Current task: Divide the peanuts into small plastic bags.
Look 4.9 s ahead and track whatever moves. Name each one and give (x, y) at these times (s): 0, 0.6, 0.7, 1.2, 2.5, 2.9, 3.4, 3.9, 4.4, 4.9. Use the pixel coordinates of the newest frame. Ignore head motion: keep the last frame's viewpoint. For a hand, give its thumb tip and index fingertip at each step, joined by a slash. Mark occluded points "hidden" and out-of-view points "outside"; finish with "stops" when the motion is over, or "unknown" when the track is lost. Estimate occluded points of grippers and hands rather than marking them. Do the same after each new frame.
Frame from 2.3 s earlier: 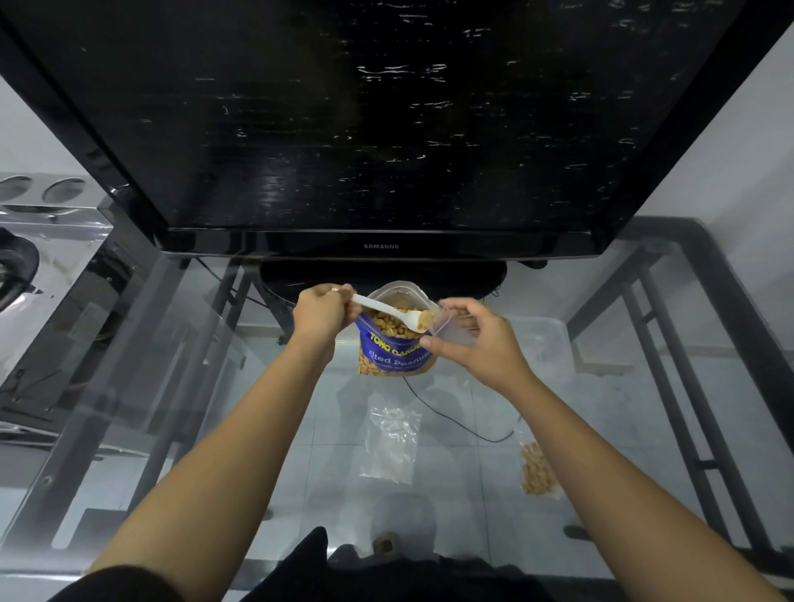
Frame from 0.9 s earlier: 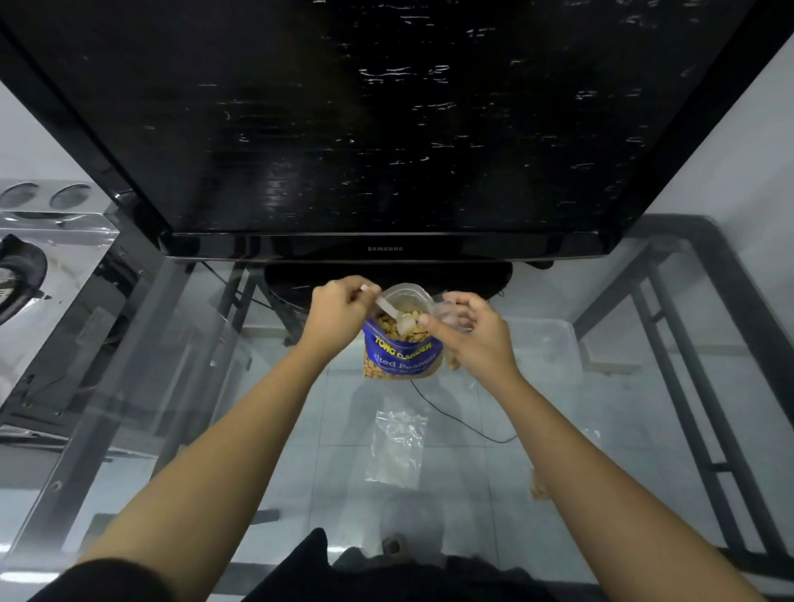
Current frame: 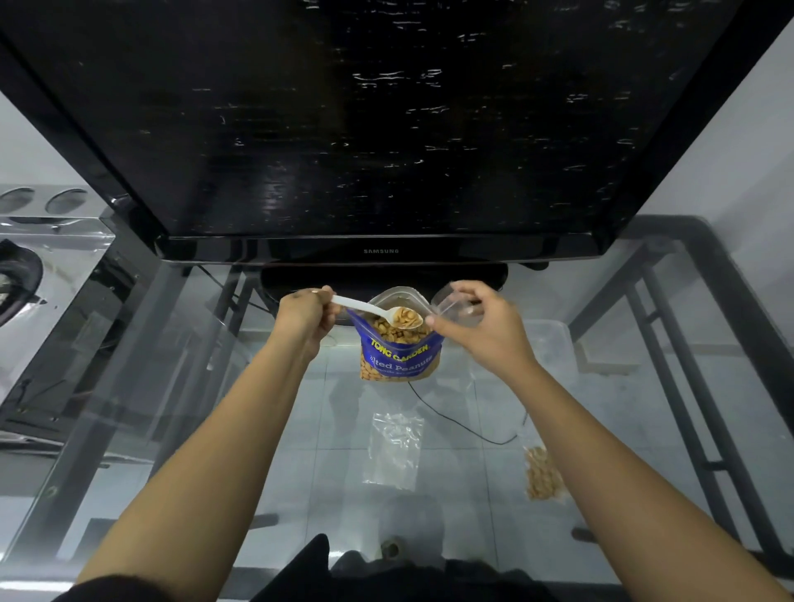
white plastic spoon: (370, 308) (372, 251) (378, 244) (374, 314) (365, 314) stops
small clear plastic bag: (457, 313) (408, 298) (406, 296) (442, 302) (522, 463) (508, 471) stops
small clear plastic bag: (395, 449) (395, 449) (395, 449) (395, 449) (395, 449) (395, 449) (393, 444) (409, 434) (406, 437) (395, 422)
left hand: (324, 289)/(333, 292) (358, 211)/(360, 225) (367, 205)/(366, 215) (358, 288)/(332, 273) (459, 434)/(449, 443) (388, 454)/(380, 419) (386, 445)/(379, 430) (377, 445)/(354, 405) (379, 397)/(392, 399) (385, 410)/(392, 403)
right hand: (429, 318)/(450, 286) (374, 299)/(402, 270) (372, 294)/(402, 264) (420, 288)/(443, 291) (503, 413)/(506, 397) (411, 436)/(418, 406) (402, 433)/(412, 415) (422, 411)/(426, 406) (417, 413)/(412, 408) (404, 423)/(407, 396)

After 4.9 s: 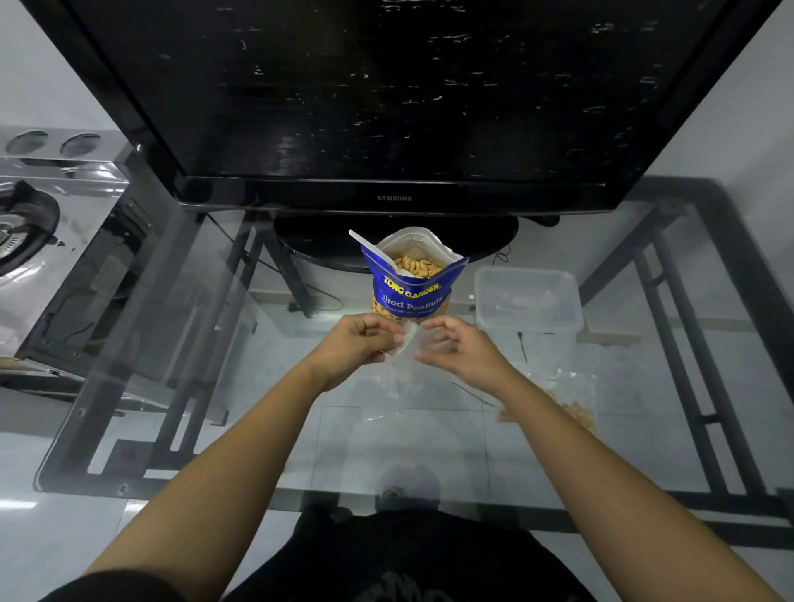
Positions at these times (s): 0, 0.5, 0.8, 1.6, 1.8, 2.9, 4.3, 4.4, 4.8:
white plastic spoon: (378, 253) (378, 253) (378, 253) (378, 253) (377, 254) (398, 255) (400, 251) (396, 254) (387, 257)
small clear plastic bag: (408, 348) (415, 335) (409, 323) (417, 291) (445, 277) (454, 266) (454, 256) (456, 257) (460, 263)
left hand: (398, 341)/(404, 335) (383, 318)/(385, 317) (374, 312)/(380, 310) (387, 258)/(382, 261) (362, 234)/(352, 242) (363, 236)/(369, 237) (399, 237)/(397, 240) (391, 230)/(391, 234) (359, 229)/(370, 234)
right hand: (415, 353)/(419, 330) (432, 339)/(436, 295) (443, 330)/(439, 281) (396, 306)/(412, 271) (418, 290)/(439, 260) (433, 271)/(449, 253) (434, 252)/(447, 245) stops

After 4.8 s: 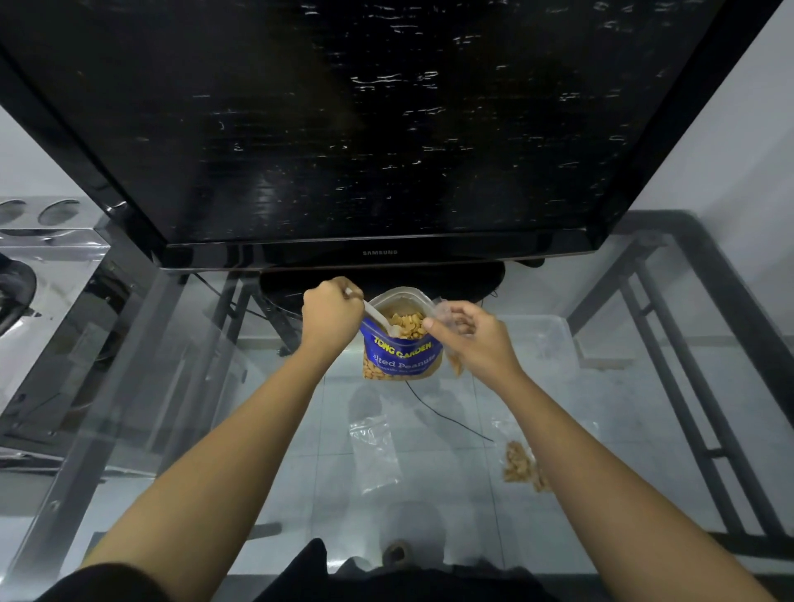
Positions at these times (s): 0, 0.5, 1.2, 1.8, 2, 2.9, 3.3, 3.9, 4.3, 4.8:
white plastic spoon: (376, 315) (388, 312) (355, 292) (341, 226) (375, 305) (366, 314) stops
small clear plastic bag: (452, 331) (454, 331) (437, 316) (420, 302) (449, 317) (493, 423) (498, 445) (491, 454) (485, 460) (485, 460)
small clear plastic bag: (375, 454) (375, 454) (375, 454) (375, 454) (375, 454) (375, 454) (375, 454) (375, 454) (375, 454) (386, 433)
left hand: (346, 293)/(357, 297) (353, 293)/(363, 294) (309, 275)/(316, 274) (304, 195)/(317, 207) (356, 278)/(361, 275) (478, 432)/(478, 436) (490, 457)/(470, 440) (387, 438)/(383, 416) (365, 441)/(361, 417) (371, 413)/(371, 411)
right hand: (428, 320)/(438, 307) (428, 321)/(438, 307) (415, 329)/(434, 297) (402, 293)/(423, 281) (436, 292)/(452, 300) (491, 389)/(492, 384) (498, 414)/(490, 406) (431, 427)/(424, 409) (379, 462)/(390, 405) (387, 412)/(394, 403)

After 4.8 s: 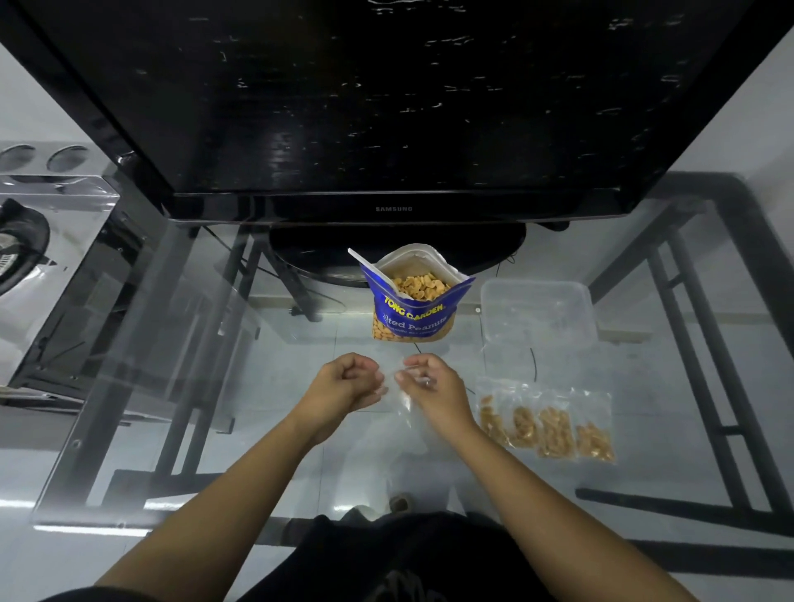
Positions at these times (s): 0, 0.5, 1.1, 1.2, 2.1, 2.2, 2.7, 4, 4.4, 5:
white plastic spoon: (377, 273) (377, 273) (377, 273) (377, 273) hidden hidden hidden (400, 272) stops
small clear plastic bag: (393, 393) (398, 364) (405, 353) (407, 352) (424, 282) (428, 282) (424, 282) (457, 287) (461, 287) (489, 269)
left hand: (378, 373)/(378, 371) (379, 350)/(389, 354) (386, 349)/(399, 345) (391, 349)/(401, 340) (381, 274)/(388, 272) (386, 273)/(395, 268) (404, 272)/(399, 253) (379, 238)/(387, 253) (371, 241)/(381, 254) (357, 242)/(368, 252)
right hand: (395, 373)/(402, 364) (403, 356)/(402, 341) (411, 347)/(409, 334) (412, 345)/(410, 332) (451, 295)/(454, 227) (419, 313)/(429, 237) (401, 302)/(415, 257) (438, 306)/(447, 275) (442, 306)/(448, 276) (466, 286)/(481, 253)

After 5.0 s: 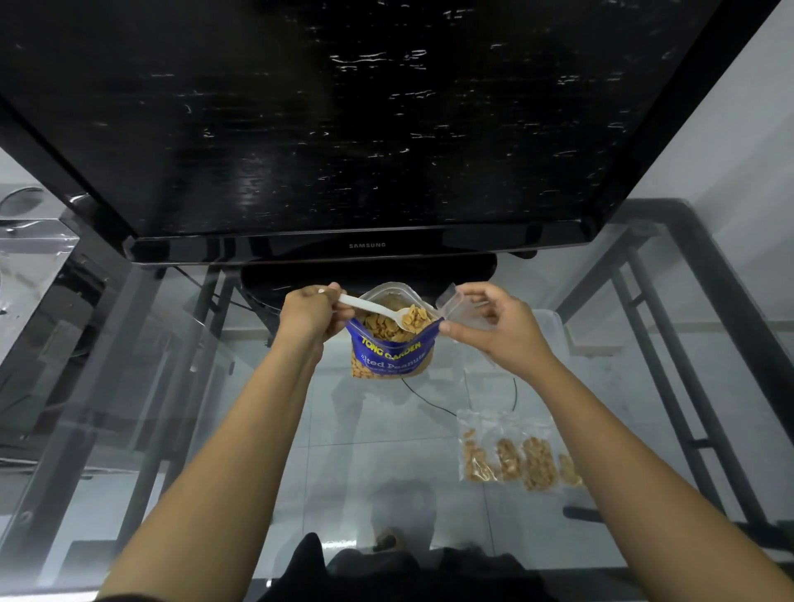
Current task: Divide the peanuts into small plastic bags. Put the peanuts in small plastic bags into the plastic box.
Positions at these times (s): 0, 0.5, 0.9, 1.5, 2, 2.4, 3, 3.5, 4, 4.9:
white plastic spoon: (375, 308) (336, 293) (342, 271) (354, 275) (362, 313) (377, 317) (350, 305) (352, 260) (309, 359) (340, 437)
small clear plastic bag: (463, 310) (434, 308) (410, 307) (419, 301) (431, 315) (432, 314) (442, 309) (412, 308) (426, 382) (423, 444)
left hand: (331, 284)/(342, 293) (287, 269)/(299, 275) (307, 231)/(320, 244) (355, 249)/(349, 260) (343, 274)/(345, 293) (344, 288)/(352, 300) (305, 282)/(318, 290) (318, 220)/(331, 238) (239, 347)/(259, 358) (388, 480)/(386, 456)
right hand: (442, 326)/(455, 292) (411, 328)/(426, 291) (384, 322)/(398, 290) (396, 307)/(417, 278) (403, 315)/(419, 291) (409, 310)/(424, 289) (416, 319)/(433, 288) (382, 311)/(408, 281) (406, 374)/(435, 356) (433, 445)/(420, 411)

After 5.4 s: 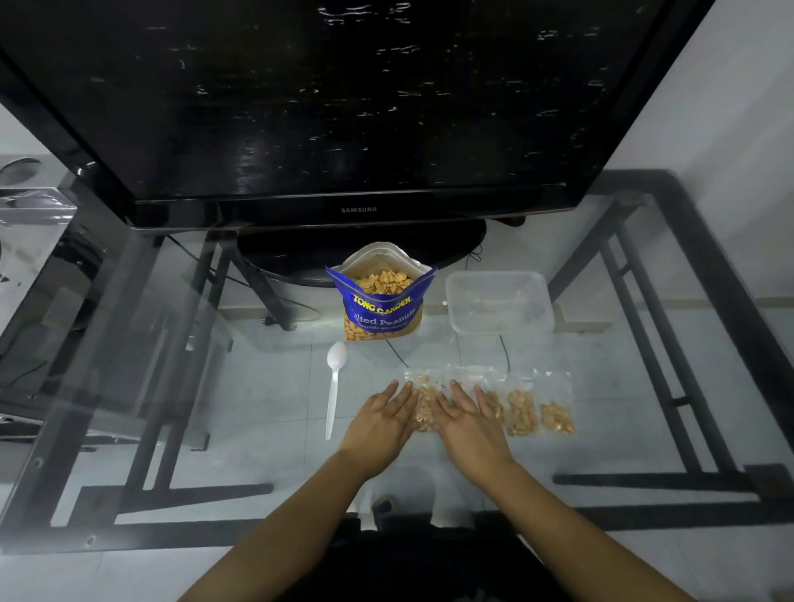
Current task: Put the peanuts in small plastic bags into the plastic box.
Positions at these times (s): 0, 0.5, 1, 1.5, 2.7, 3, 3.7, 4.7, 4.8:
left hand: (416, 416)/(417, 382) (360, 298)/(339, 245) (334, 283)/(339, 270) (404, 278)/(402, 267) (343, 274)/(342, 272) (360, 277)/(361, 274) (356, 272)/(356, 271) (360, 314)/(360, 296) (382, 355)/(386, 344)
right hand: (451, 465)/(439, 424) (417, 308)/(431, 263) (429, 275)/(427, 270) (424, 273)/(423, 272) (422, 273)/(424, 269) (376, 278)/(377, 267) (393, 274)/(400, 273) (447, 313)/(446, 287) (444, 347)/(439, 327)

